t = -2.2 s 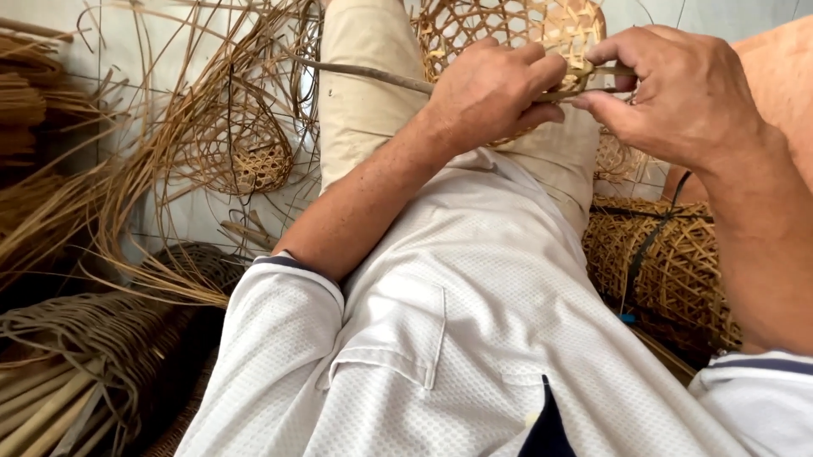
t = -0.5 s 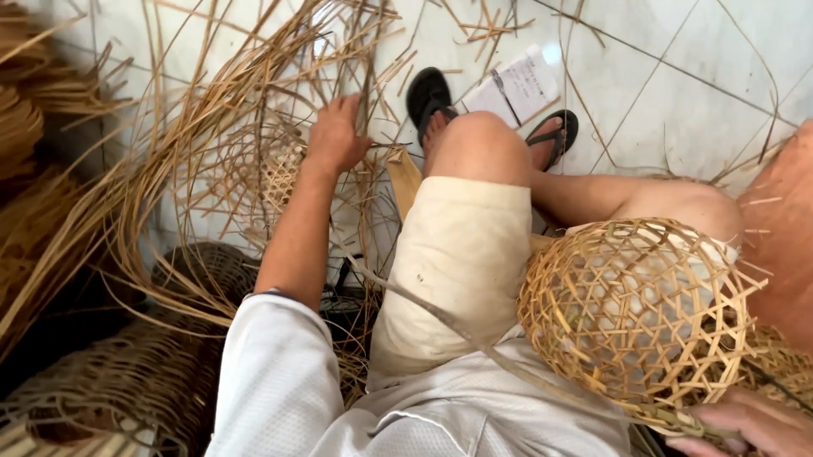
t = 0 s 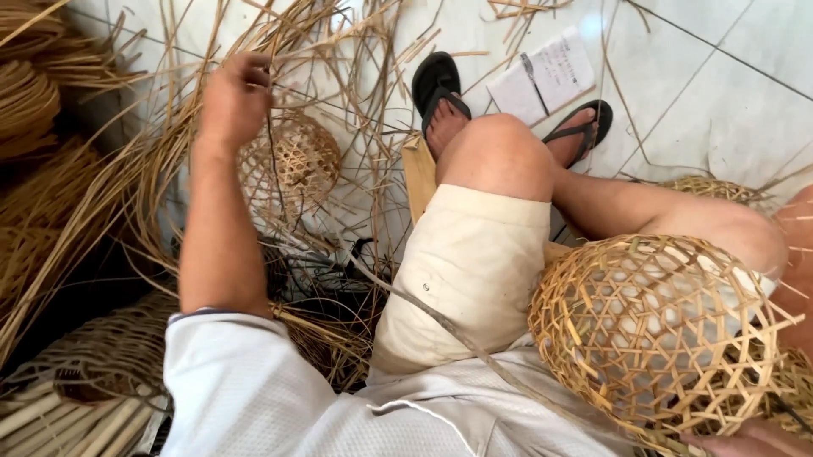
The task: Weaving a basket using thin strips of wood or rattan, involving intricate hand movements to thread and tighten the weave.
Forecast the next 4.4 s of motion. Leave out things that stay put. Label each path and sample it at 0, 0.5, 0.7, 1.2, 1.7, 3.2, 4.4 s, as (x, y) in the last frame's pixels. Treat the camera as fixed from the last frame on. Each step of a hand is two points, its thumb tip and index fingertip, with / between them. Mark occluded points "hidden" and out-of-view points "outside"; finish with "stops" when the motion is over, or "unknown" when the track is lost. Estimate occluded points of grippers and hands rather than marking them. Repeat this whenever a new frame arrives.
open-weave rattan basket with rim strip: (649, 302) (661, 297) (637, 252) (528, 116) (532, 108) (526, 97) (555, 106)
long flat rattan strip: (271, 83) (228, 53) (251, 48) (382, 74) hidden (308, 103) (537, 251)
left hand: (266, 96)/(272, 64) (213, 95)/(185, 59) (224, 89)/(191, 44) (407, 86)/outside outside (481, 139)/(491, 120) (459, 220)/(486, 197)

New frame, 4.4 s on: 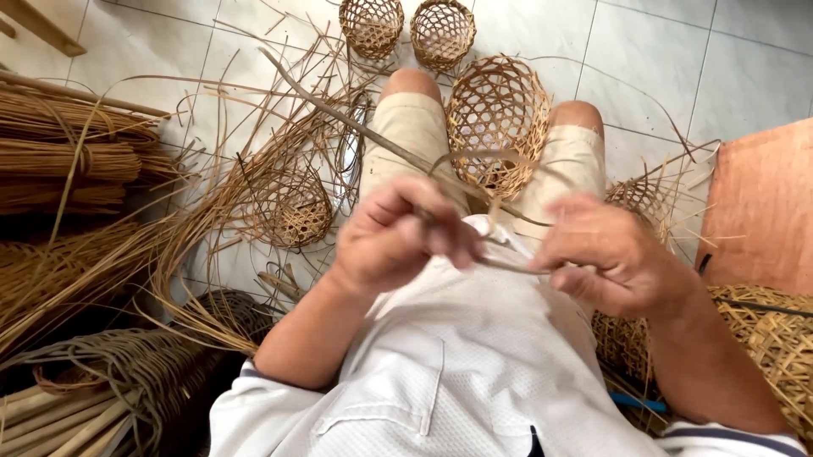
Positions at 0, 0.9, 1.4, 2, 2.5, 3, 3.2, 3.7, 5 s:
long flat rattan strip: (502, 264) (536, 173) (504, 157) (527, 169) (511, 109) (546, 80) (554, 37) (516, 87) (497, 149)
left hand: (423, 234)/(444, 213) (470, 205)/(420, 200) (453, 91)/(416, 121) (495, 161)/(484, 151) (431, 144)/(449, 114) (461, 138)/(472, 107) (472, 135)/(479, 86) (478, 134)/(484, 95) (431, 163)/(440, 150)
right hand: (545, 279)/(532, 271) (589, 155)/(605, 184) (500, 205)/(544, 231) (582, 196)/(570, 186) (546, 111)/(560, 118) (523, 116)/(541, 125) (516, 84)/(517, 99) (530, 80)/(532, 86) (522, 154)/(526, 152)

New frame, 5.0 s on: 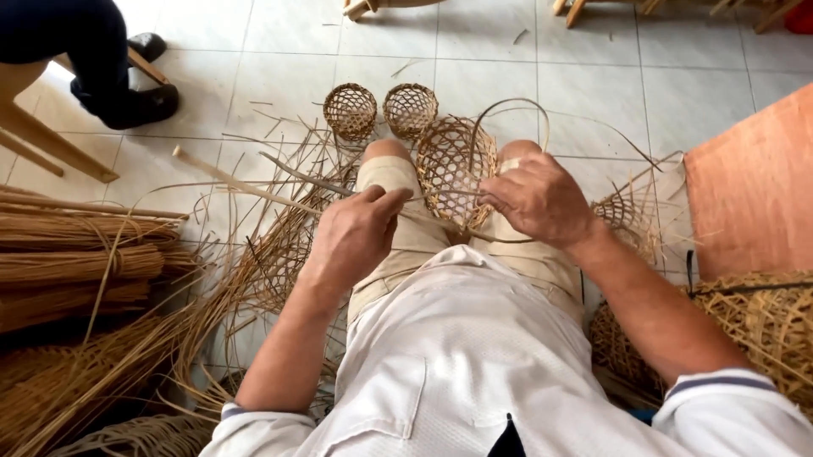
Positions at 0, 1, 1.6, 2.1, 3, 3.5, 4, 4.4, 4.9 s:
long flat rattan strip: (457, 192) (471, 145) (461, 176) (430, 208) (308, 180) (235, 121) (270, 106) (338, 184) (284, 169)
left hand: (401, 214)/(407, 202) (446, 199)/(454, 167) (444, 218)/(450, 185) (414, 235)/(420, 228) (424, 208)/(429, 198) (405, 201)/(409, 190) (410, 220)/(426, 193) (407, 192)/(428, 169) (424, 190)/(435, 152)
right hand: (480, 192)/(485, 189) (494, 136)/(499, 149) (481, 167)/(477, 162) (492, 174)/(493, 167) (482, 180)/(483, 169) (495, 177)/(482, 168) (486, 161)/(476, 151) (474, 183)/(460, 190) (491, 157)/(463, 172)

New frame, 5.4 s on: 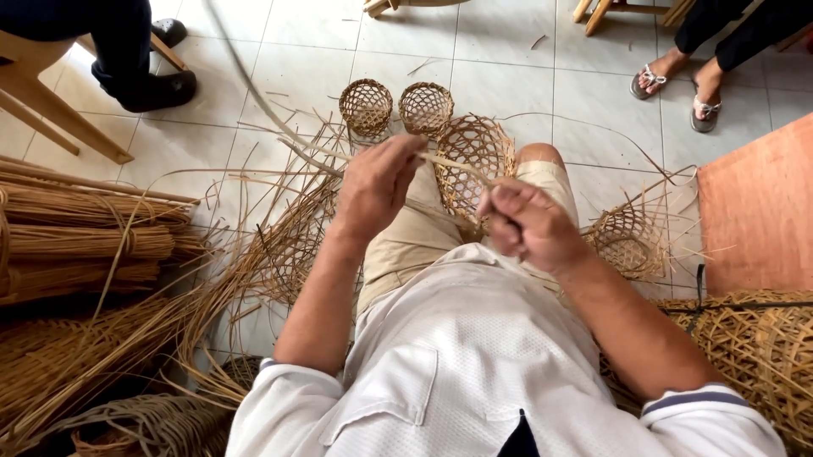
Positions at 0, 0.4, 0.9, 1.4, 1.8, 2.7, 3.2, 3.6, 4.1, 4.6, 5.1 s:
long flat rattan strip: (299, 140) (322, 157) (415, 145) (385, 158) (341, 158) (519, 205) (483, 192) (488, 218) (492, 227) (501, 149) (419, 143)
left hand: (425, 159)/(429, 140) (407, 150)/(412, 126) (415, 136)/(430, 124) (389, 149)/(365, 149) (464, 180)/(458, 168) (386, 151)/(357, 149) (429, 177)/(432, 161) (408, 190)/(384, 177) (432, 209)/(414, 222) (361, 196)/(351, 202) (375, 218)/(385, 195)
right hand: (499, 188)/(483, 207) (476, 228)/(464, 249) (479, 224)/(471, 248) (565, 224)/(546, 224) (489, 193)/(480, 211) (529, 231)/(520, 201) (480, 201)/(467, 200) (491, 229)/(476, 232) (489, 235)/(479, 237) (562, 149)/(583, 168) (528, 199)/(520, 187)

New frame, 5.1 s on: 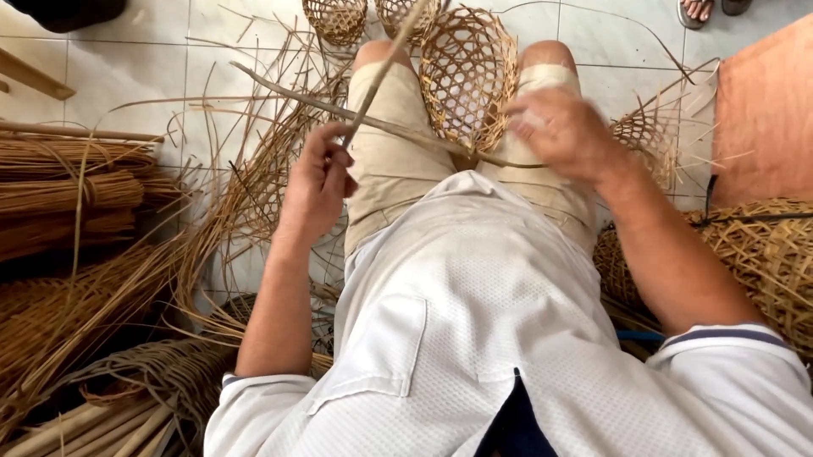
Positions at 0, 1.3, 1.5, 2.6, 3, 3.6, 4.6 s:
open-weave rattan basket with rim strip: (469, 81) (471, 73) (480, 69) (485, 113) (481, 119) (492, 119) (501, 117)
long flat rattan strip: (387, 63) hidden hidden (323, 105) (334, 126) (302, 110) (260, 68)
left hand: (344, 157)/(353, 129) (248, 13)/(241, 77) outside (478, 128)/(481, 124) (476, 138)/(484, 135) (482, 156)/(474, 136) (441, 106)/(456, 97)
right hand: (515, 125)/(506, 112) (487, 103)/(488, 104) (493, 88)/(503, 95) (520, 166)/(522, 126) (516, 168)/(509, 136) (522, 180)/(511, 138) (527, 182)/(511, 144)

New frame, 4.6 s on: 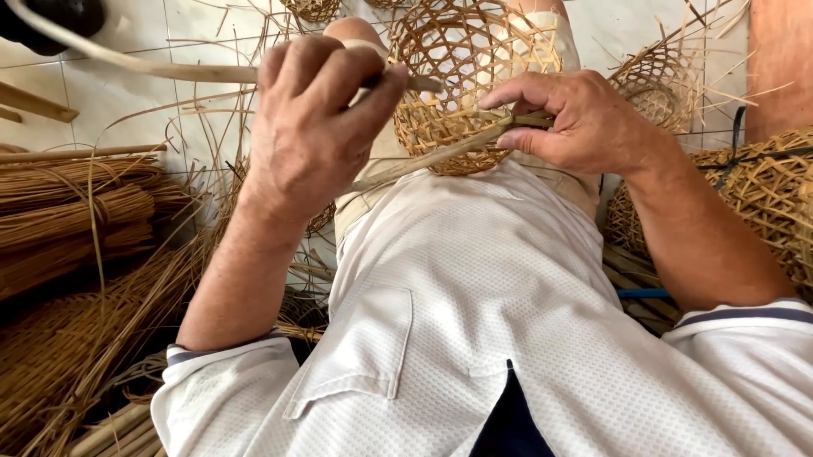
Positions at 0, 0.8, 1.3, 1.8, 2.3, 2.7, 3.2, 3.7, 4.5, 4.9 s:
open-weave rattan basket with rim strip: (473, 79) (473, 78) (481, 81) (510, 82) (517, 82) (526, 87) (527, 88) (528, 88) (536, 75) (537, 80)
long flat rattan strip: (184, 72) (260, 87) (235, 91) (251, 106) (259, 96) (260, 94) (267, 93) (272, 52) (282, 28) (275, 46)
left hand: (395, 79)/(408, 67) (448, 126)/(457, 111) (459, 122)/(462, 101) (475, 140)/(471, 112) (483, 143)/(483, 117) (484, 150)/(490, 125) (500, 147)/(500, 133) (500, 134)/(492, 122) (504, 116)/(495, 112) (490, 144)/(511, 111)
right hand: (510, 147)/(486, 107) (506, 149)/(484, 107) (510, 156)/(490, 112) (528, 160)/(506, 116) (518, 169)/(517, 113) (525, 178)/(525, 127) (521, 177)/(537, 141) (539, 176)/(545, 143) (560, 163)/(558, 135) (554, 159)/(557, 134)

